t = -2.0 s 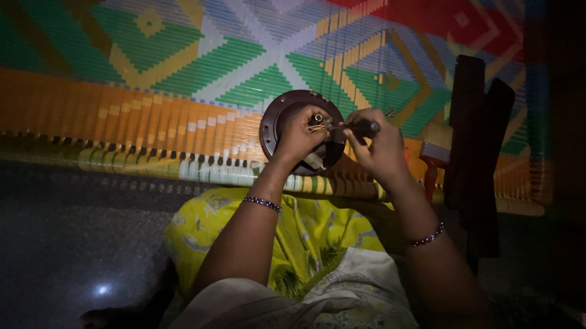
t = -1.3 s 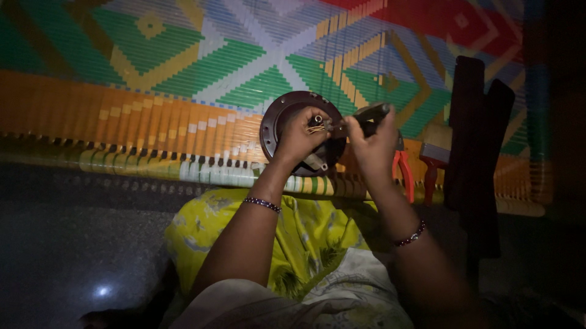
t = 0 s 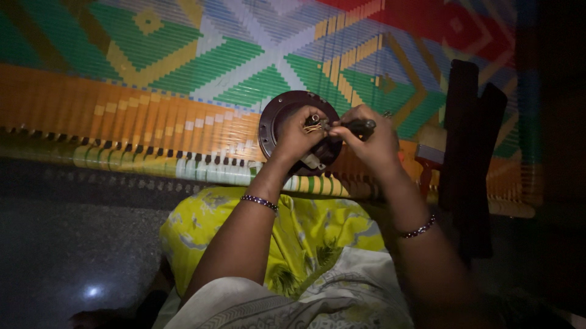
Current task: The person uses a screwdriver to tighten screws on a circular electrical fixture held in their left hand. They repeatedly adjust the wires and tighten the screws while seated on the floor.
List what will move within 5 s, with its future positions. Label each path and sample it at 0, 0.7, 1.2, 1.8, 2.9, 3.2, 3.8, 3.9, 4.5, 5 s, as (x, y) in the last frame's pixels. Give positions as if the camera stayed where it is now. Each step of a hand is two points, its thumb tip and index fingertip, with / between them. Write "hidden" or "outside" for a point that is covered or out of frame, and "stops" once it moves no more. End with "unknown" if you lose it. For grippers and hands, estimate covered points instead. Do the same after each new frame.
black-handled screwdriver: (353, 126) (355, 121) (354, 114) (364, 115) (367, 123) (366, 123) (364, 121) (362, 120) (358, 119) (350, 120)
right hand: (330, 129)/(347, 121) (330, 116)/(354, 124) (332, 118)/(349, 105) (363, 120)/(376, 91) (379, 127)/(387, 114) (373, 129)/(384, 115) (376, 126)/(382, 115) (376, 127)/(380, 114) (370, 130)/(369, 112) (361, 131)/(354, 115)

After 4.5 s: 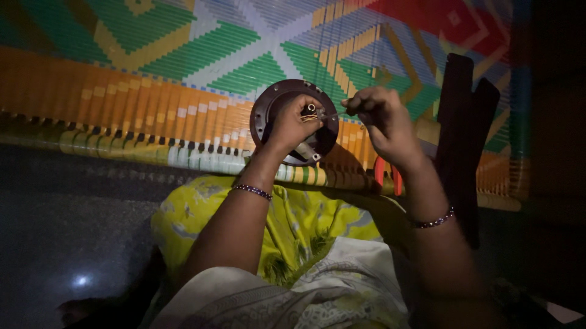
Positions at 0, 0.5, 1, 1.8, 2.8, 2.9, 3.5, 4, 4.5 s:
right hand: (366, 122)/(367, 102) (358, 122)/(352, 106) (344, 108)/(364, 95) (353, 116)/(361, 91) (350, 111)/(374, 110) (348, 112)/(373, 108) (366, 117)/(349, 117) (365, 115)/(356, 112) (354, 121)/(344, 106)

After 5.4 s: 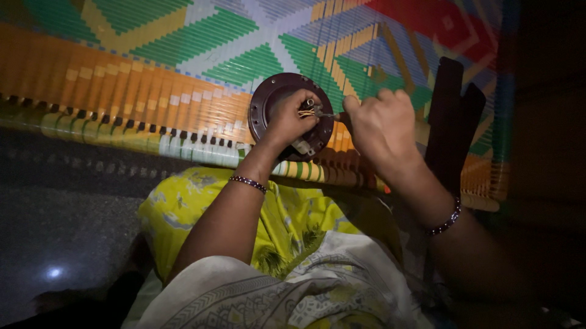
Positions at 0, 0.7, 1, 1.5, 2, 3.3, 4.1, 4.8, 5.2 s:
right hand: (362, 113)/(359, 111) (355, 125)/(348, 122) (354, 123)/(346, 118) (347, 110)/(344, 107) (356, 110)/(353, 107) (350, 110)/(359, 114) (353, 114)/(348, 111) (347, 107)/(348, 101) (339, 118)/(356, 106)

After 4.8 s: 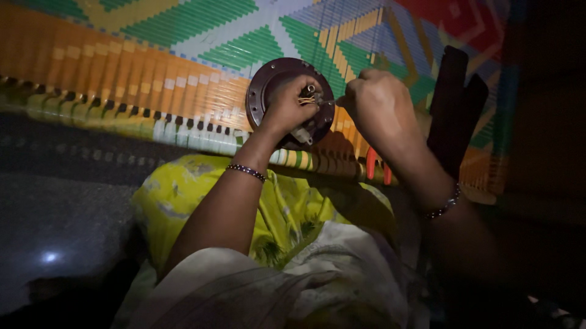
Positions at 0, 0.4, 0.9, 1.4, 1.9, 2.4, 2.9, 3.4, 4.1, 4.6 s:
black-handled screwdriver: (344, 100) (349, 99) (349, 106) (342, 104) (338, 101) (344, 104) (362, 108) (353, 103) stops
right hand: (350, 96)/(351, 89) (341, 106)/(360, 95) (358, 110)/(357, 101) (352, 115)/(350, 111) (351, 103)/(349, 103) (356, 101)/(355, 96) (378, 114)/(368, 102) (368, 111)/(358, 97) (363, 110)/(358, 94) (360, 110)/(354, 94)

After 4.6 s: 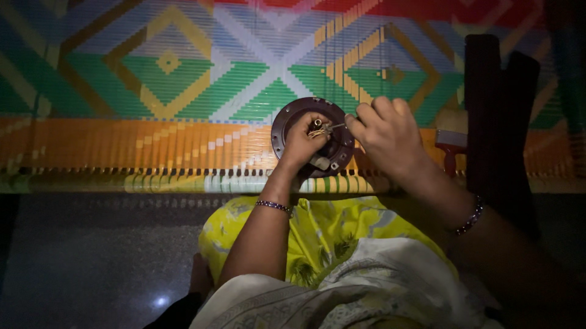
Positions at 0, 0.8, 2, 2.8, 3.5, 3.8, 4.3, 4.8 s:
right hand: (359, 127)/(351, 115) (349, 131)/(351, 125) (369, 131)/(363, 120) (364, 132)/(358, 124) (351, 137)/(354, 131) (347, 134)/(351, 125) (351, 133)/(352, 130) (360, 132)/(356, 125)

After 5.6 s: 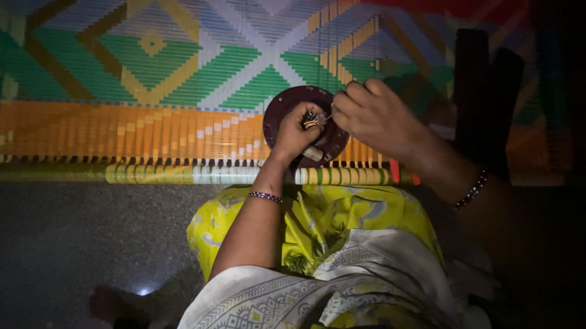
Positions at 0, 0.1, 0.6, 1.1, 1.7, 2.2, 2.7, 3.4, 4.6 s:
black-handled screwdriver: (333, 114) (334, 114) (333, 119) (335, 118) (336, 118) (353, 113) (350, 109) (332, 113) (332, 115)
right hand: (352, 116)/(346, 110) (351, 116)/(346, 110) (351, 118)/(350, 118) (343, 129)/(342, 119) (343, 117)/(350, 115) (374, 115)/(363, 104) (369, 111)/(355, 103) (353, 118)/(344, 111) (349, 110)/(360, 119)

